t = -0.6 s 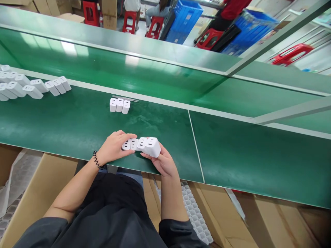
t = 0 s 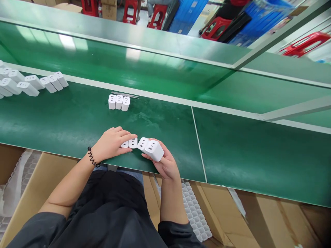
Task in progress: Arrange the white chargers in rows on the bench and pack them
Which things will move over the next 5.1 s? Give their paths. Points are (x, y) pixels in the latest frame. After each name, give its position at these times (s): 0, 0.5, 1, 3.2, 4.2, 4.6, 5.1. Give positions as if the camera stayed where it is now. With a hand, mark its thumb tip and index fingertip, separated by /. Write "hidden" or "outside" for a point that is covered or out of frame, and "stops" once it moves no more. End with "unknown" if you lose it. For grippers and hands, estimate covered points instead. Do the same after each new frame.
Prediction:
pair of white chargers: (151, 148) (151, 157) (139, 165) (144, 144) stops
single white charger: hidden hidden hidden hidden (171, 203) (153, 190) (148, 198)
left hand: (132, 148)/(135, 137) (140, 166)/(129, 141) (141, 176)/(138, 153) (120, 149)/(113, 118) (131, 167)/(114, 140) (153, 199)/(157, 185) (141, 197)/(153, 191)
right hand: (152, 151)/(150, 141) (154, 159)/(153, 146) (147, 179)/(146, 157) unknown

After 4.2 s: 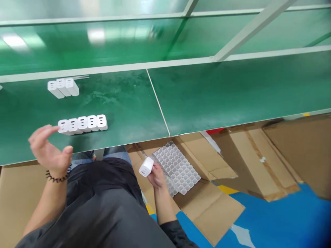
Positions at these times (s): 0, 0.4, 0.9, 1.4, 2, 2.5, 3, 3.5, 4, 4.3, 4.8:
single white charger: (146, 167) (112, 160) (103, 166) (109, 150) (113, 123) (83, 90) stops
left hand: (77, 148)/(52, 129) (111, 168)/(105, 154) (96, 171)/(98, 161) (88, 149)/(86, 136) (58, 136)/(47, 127) (57, 136)/(45, 125) (71, 137)/(53, 120) (73, 136)/(58, 120) (72, 137)/(59, 121) (71, 137)/(60, 123) (67, 137)/(60, 124)
right hand: (151, 165)/(144, 164) (118, 163)/(115, 159) (111, 171)/(106, 157) (106, 155)/(102, 138) (107, 127)/(108, 109) (82, 98)/(84, 82) (105, 133)/(95, 115) (94, 136)/(81, 119) (92, 136)/(84, 126) (90, 138)/(81, 126) (85, 136)/(71, 135)

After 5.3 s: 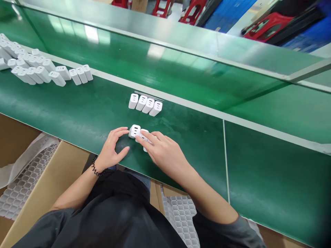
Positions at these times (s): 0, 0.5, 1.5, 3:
three white chargers: (143, 136) (141, 137) (145, 113) (151, 107)
pair of white chargers: (164, 153) (164, 153) (164, 153) (136, 120)
left hand: (129, 147)/(130, 131) (136, 145)/(143, 114) (139, 118)/(141, 100) (145, 112)/(135, 117)
right hand: (148, 143)/(137, 137) (145, 148)/(139, 125) (168, 125)/(164, 118) (159, 143)/(151, 116)

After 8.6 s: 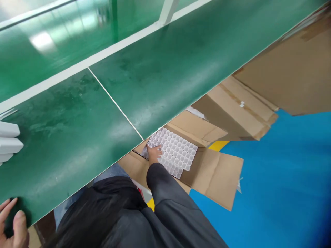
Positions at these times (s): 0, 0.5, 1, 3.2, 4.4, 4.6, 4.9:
pair of white chargers: hidden hidden (177, 212) (46, 92) hidden hidden hidden
single white charger: hidden hidden (125, 176) outside stops
single white charger: hidden hidden (139, 178) (2, 192) stops
single white charger: hidden hidden (152, 188) outside stops
right hand: (150, 145)/(156, 146) (151, 143)/(158, 143) (162, 170)/(138, 154) (64, 85)/(65, 83) outside outside outside

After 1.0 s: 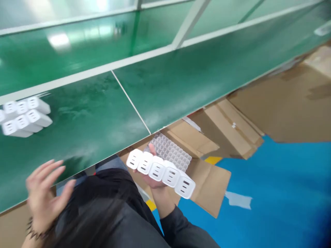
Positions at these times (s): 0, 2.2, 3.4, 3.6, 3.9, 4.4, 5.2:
pair of white chargers: (178, 182) (87, 81) outside outside outside outside outside
single white charger: (134, 159) (14, 160) stops
single white charger: (145, 163) (36, 153) stops
single white charger: (157, 169) (34, 156) stops
left hand: (81, 178)/(72, 168) outside (34, 150)/(18, 128) (23, 149)/(6, 132) (28, 150)/(0, 130) (20, 148)/outside (42, 147)/(5, 125)
right hand: (166, 158)/(146, 145) (96, 78)/(96, 78) (26, 121)/(31, 124) (23, 126)/(28, 128) (29, 134)/(30, 130) (39, 119)/(34, 117) (31, 139)/(35, 132)

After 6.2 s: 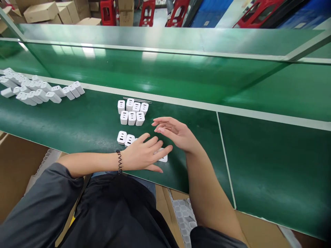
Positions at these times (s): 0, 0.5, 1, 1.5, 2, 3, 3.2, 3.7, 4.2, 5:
pair of white chargers: (162, 156) (155, 160) stops
single white charger: (130, 141) (130, 141) (130, 141) (130, 141) (140, 140) (136, 144) (138, 140) (142, 144) (131, 147) (131, 146)
single white charger: (136, 145) (136, 145) (136, 145) (145, 166) (123, 152) (123, 149) (123, 149) (122, 149) (120, 149) (117, 151)
left hand: (162, 168)/(167, 146) (134, 155)/(123, 128) (118, 156)/(99, 130) (151, 180)/(144, 159) (123, 155)/(120, 143) (125, 157)/(122, 136) (128, 154)/(122, 135) (124, 155)/(121, 136) (128, 156)/(124, 134) (116, 156)/(117, 131)
right hand: (159, 129)/(154, 121) (144, 153)/(128, 136) (131, 149)/(112, 138) (144, 131)/(134, 126) (144, 145)/(138, 134) (143, 149)/(131, 140) (144, 147)/(135, 133) (149, 155)/(137, 135) (137, 153)/(131, 142) (133, 152)/(126, 144)

